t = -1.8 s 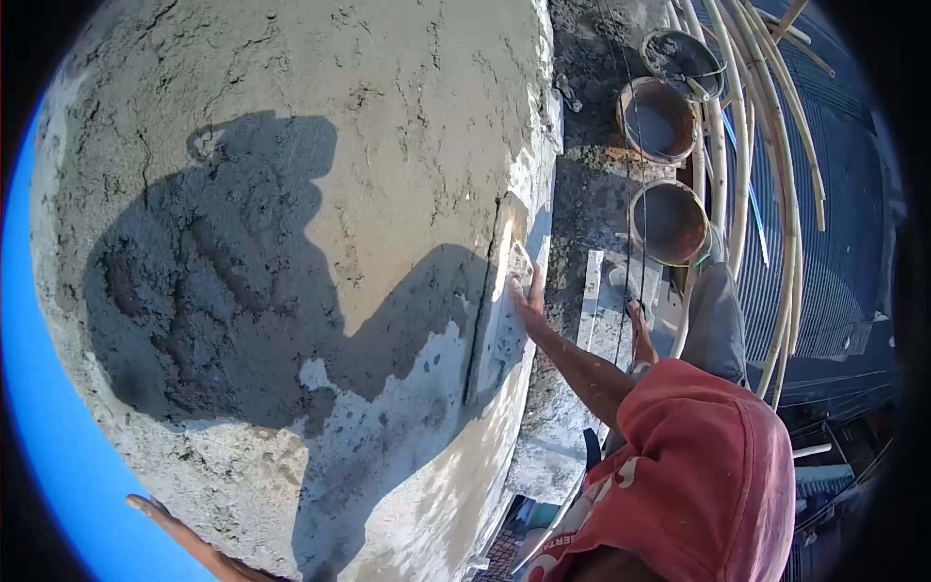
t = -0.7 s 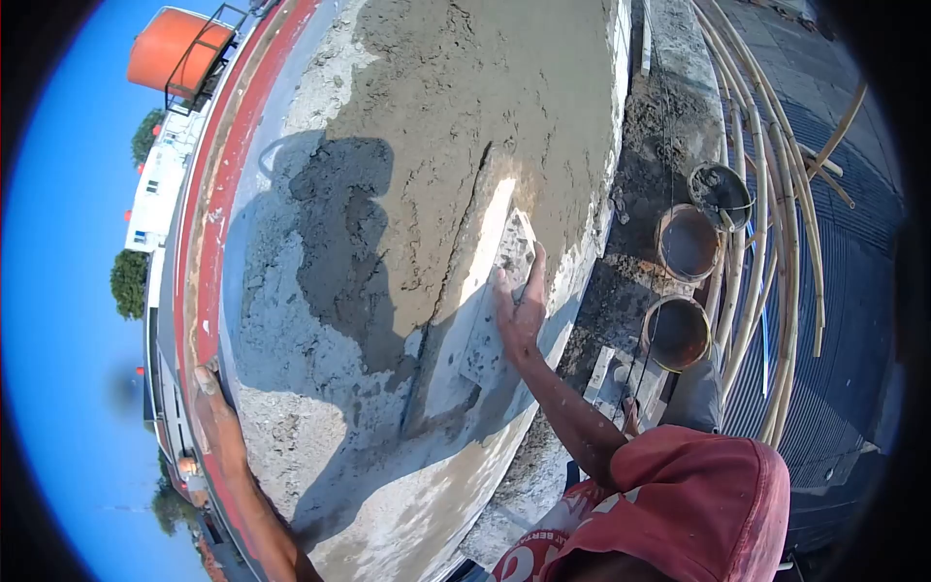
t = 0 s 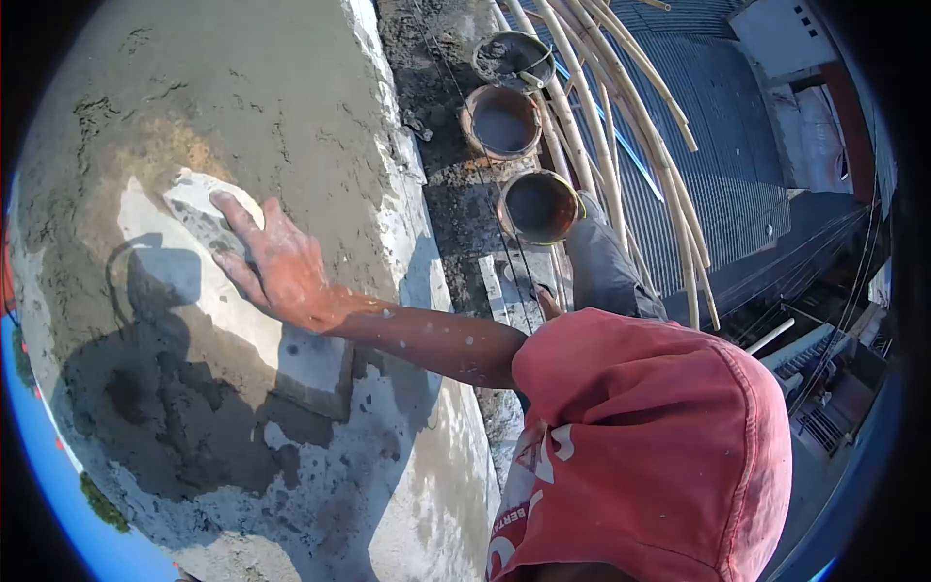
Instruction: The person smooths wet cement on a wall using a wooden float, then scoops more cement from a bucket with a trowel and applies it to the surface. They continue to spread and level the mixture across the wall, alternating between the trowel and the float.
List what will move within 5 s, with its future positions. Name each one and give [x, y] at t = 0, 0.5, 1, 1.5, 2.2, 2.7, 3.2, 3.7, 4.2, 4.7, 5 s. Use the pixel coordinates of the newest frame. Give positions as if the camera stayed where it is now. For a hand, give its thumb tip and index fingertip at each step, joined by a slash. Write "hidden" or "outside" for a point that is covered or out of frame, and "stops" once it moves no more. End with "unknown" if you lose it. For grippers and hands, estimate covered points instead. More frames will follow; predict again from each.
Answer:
rectangular wooden float: [225, 265] [330, 335] [247, 334] [277, 316] [397, 266] [422, 216] [537, 104] [591, 67] [570, 118] [461, 279] [482, 339]
right hand: [239, 269]/[235, 208] [323, 313]/[341, 263] [261, 346]/[241, 291] [275, 300]/[280, 240] [396, 232]/[406, 209] [401, 197]/[406, 169] [525, 65]/[523, 58] [588, 47]/[596, 29] [572, 121]/[542, 109] [485, 306]/[463, 317] [495, 296]/[467, 296]

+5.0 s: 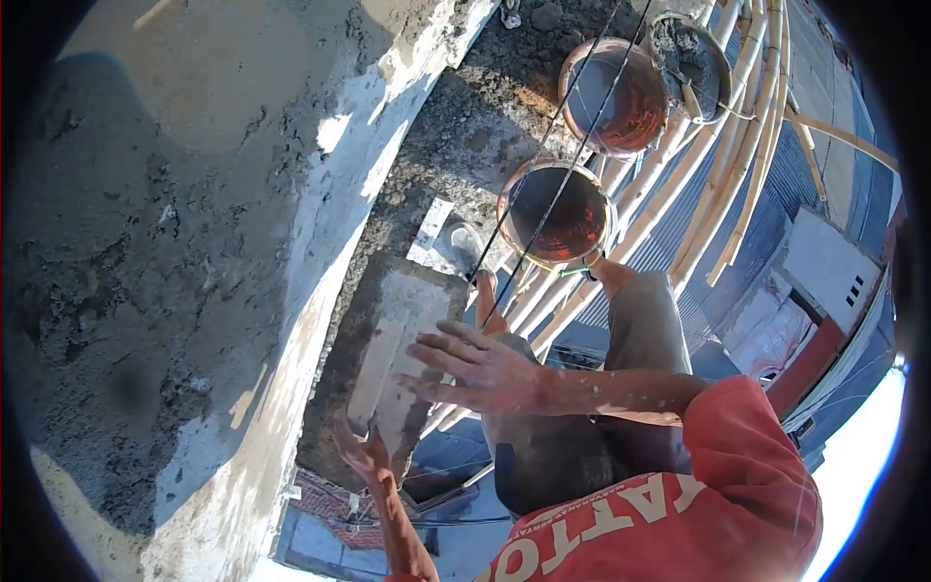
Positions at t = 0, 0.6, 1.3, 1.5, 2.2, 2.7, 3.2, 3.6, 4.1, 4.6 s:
rectangular wooden float: [381, 364] [396, 297] [413, 245] [424, 228] stops
metal trowel with wooden handle: [685, 87] [685, 87] [685, 87] [685, 87] [685, 87] [685, 87] [710, 77] [707, 92] [692, 100] [726, 113]
left hand: [376, 415]/[344, 408] [380, 326]/[358, 320] [400, 281]/[381, 275] [403, 270]/[386, 263] [566, 268]/[551, 260] [534, 257]/[504, 252] [536, 250]/[520, 246] [533, 249]/[517, 238] [542, 273]/[522, 264] [539, 261]/[518, 246]
right hand: [450, 385]/[409, 373] [651, 235]/[655, 221] [704, 113]/[709, 118] [719, 81]/[722, 75] [734, 62]/[743, 59] [707, 90]/[713, 98] [725, 86]/[731, 84] [724, 111]/[728, 107] [697, 99]/[697, 102] [734, 133]/[736, 136]

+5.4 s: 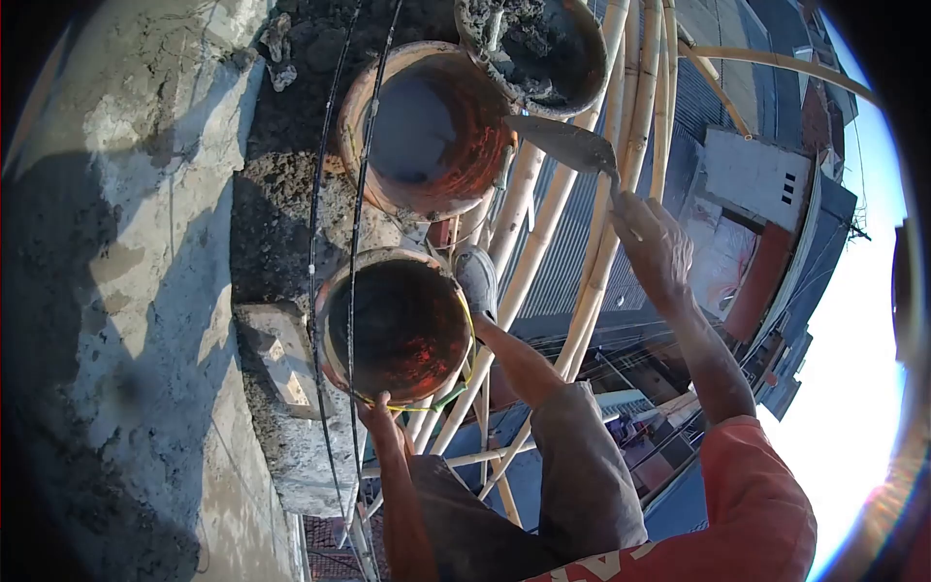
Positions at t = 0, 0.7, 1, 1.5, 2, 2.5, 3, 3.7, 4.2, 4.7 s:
metal trowel with wooden handle: [585, 153] [552, 78] [565, 83] [538, 226] [401, 313] [378, 273] stops
orange bucket with yellow handle: [396, 329] [412, 331] [409, 318] [398, 297] [385, 313] [376, 284] [359, 280] [362, 282] [368, 291] [389, 304]
left hand: [387, 394]/[359, 379] [402, 405]/[383, 391] [398, 393]/[373, 376] [385, 372]/[365, 356] [381, 379]/[363, 367] [372, 360]/[355, 349] [360, 347]/[339, 332] [360, 351]/[346, 338] [365, 357]/[342, 346] [386, 378]/[362, 364]
right hand: [612, 214]/[621, 195] [564, 90]/[565, 89] [583, 98]/[583, 96] [578, 270]/[579, 241] [436, 301]/[431, 279] [436, 83]/[426, 91] [429, 142]/[414, 155] [423, 141]/[417, 151] [411, 209]/[408, 221] [583, 37]/[571, 40]

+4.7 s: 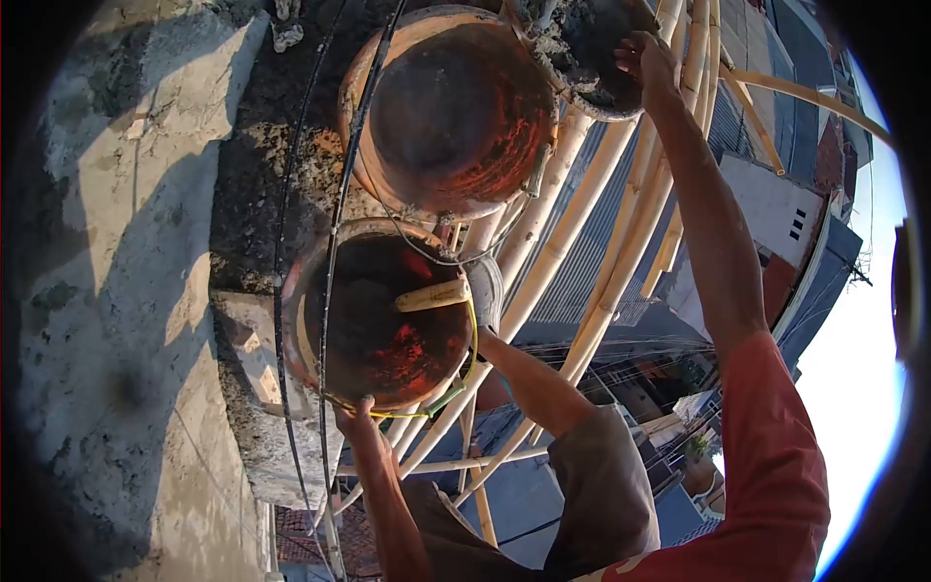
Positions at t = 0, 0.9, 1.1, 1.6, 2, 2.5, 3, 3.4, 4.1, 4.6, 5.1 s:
metal trowel with wooden handle: [407, 301] [689, 142] [636, 74] [585, 79] [647, 92] [604, 505] outside outside outside hidden hidden
orange bucket with yellow handle: [380, 317] [409, 345] [409, 356] [434, 395] [466, 386] [510, 478] outside hidden hidden hidden hidden
left hand: [370, 398]/[343, 377] [387, 430]/[363, 406] [387, 442]/[359, 418] [414, 478]/[385, 454] [432, 485]/[392, 451] [437, 572]/[400, 539] outside unknown
right hand: [642, 34]/[627, 36] [715, 226]/[723, 213] [655, 104]/[662, 100] [610, 95]/[609, 86] [687, 135]/[681, 132] [668, 568]/[673, 518] outside unknown

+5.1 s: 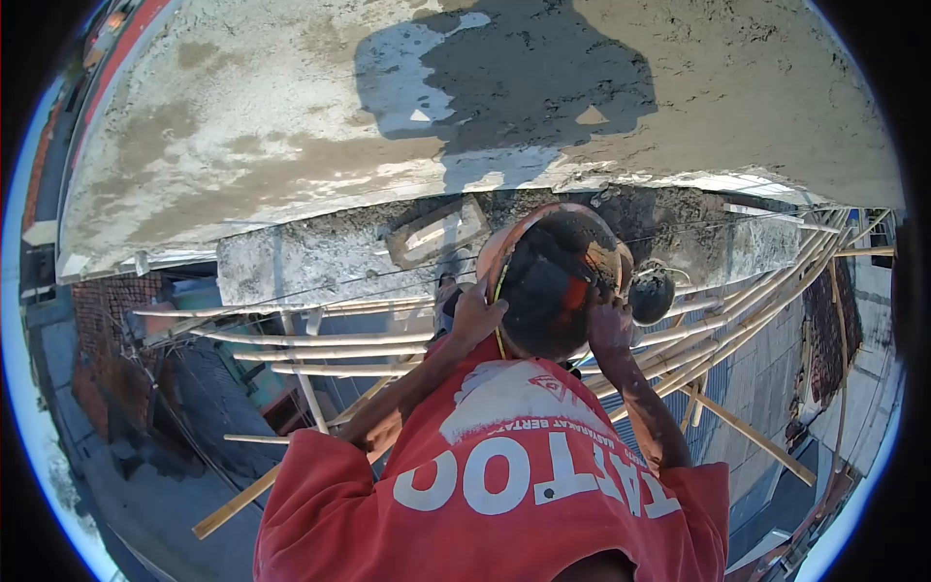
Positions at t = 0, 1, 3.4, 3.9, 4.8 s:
orange bucket with yellow handle: [556, 281] [565, 284] [480, 223] [474, 270] [533, 322]
left hand: [503, 304]/[491, 272] [510, 311]/[500, 276] [439, 274]/[423, 248] [464, 334]/[441, 321] [537, 392]/[507, 381]
right hand: [590, 314]/[594, 302] [599, 324]/[601, 304] [832, 118]/[842, 128] [827, 160]/[834, 163] [827, 135]/[832, 133]

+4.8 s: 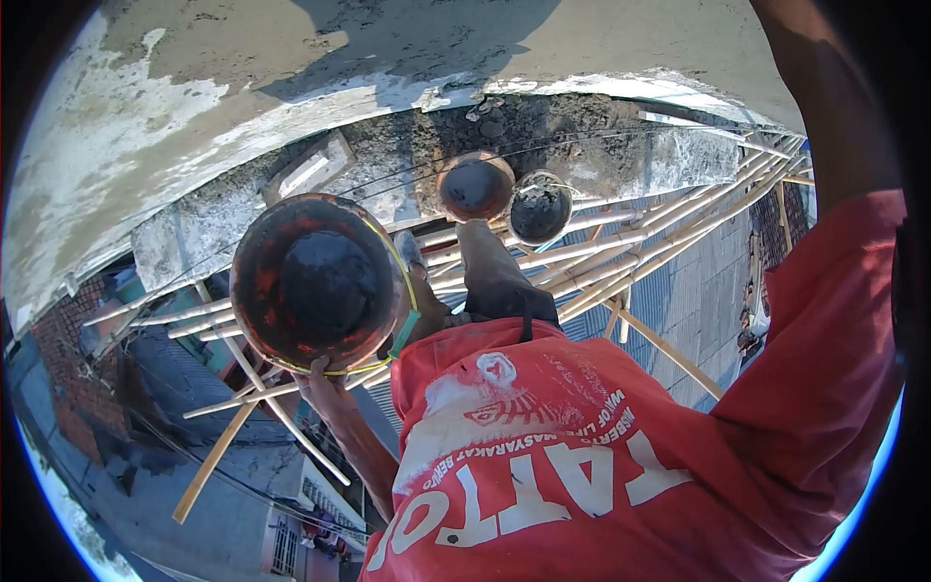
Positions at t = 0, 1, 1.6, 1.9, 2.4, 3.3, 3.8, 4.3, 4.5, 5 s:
metal trowel with wooden handle: hidden hidden hidden hidden outside [523, 218] [499, 211] [534, 192] [529, 185] [535, 208]
orange bucket with yellow handle: [317, 284] [424, 292] [437, 289] [484, 274] [511, 252] [536, 248] [535, 234] [544, 219] [546, 214] [547, 212]
left hand: [325, 358]/[300, 348] [439, 368]/[409, 359] [465, 356]/[433, 352] [529, 332]/[501, 337] [556, 310]/[515, 316] [571, 304]/[533, 304] [566, 294]/[528, 291] [563, 282]/[524, 282] [562, 278]/[522, 278] [564, 276]/[529, 273]
right hand: [750, 16]/[763, 19] outside unknown

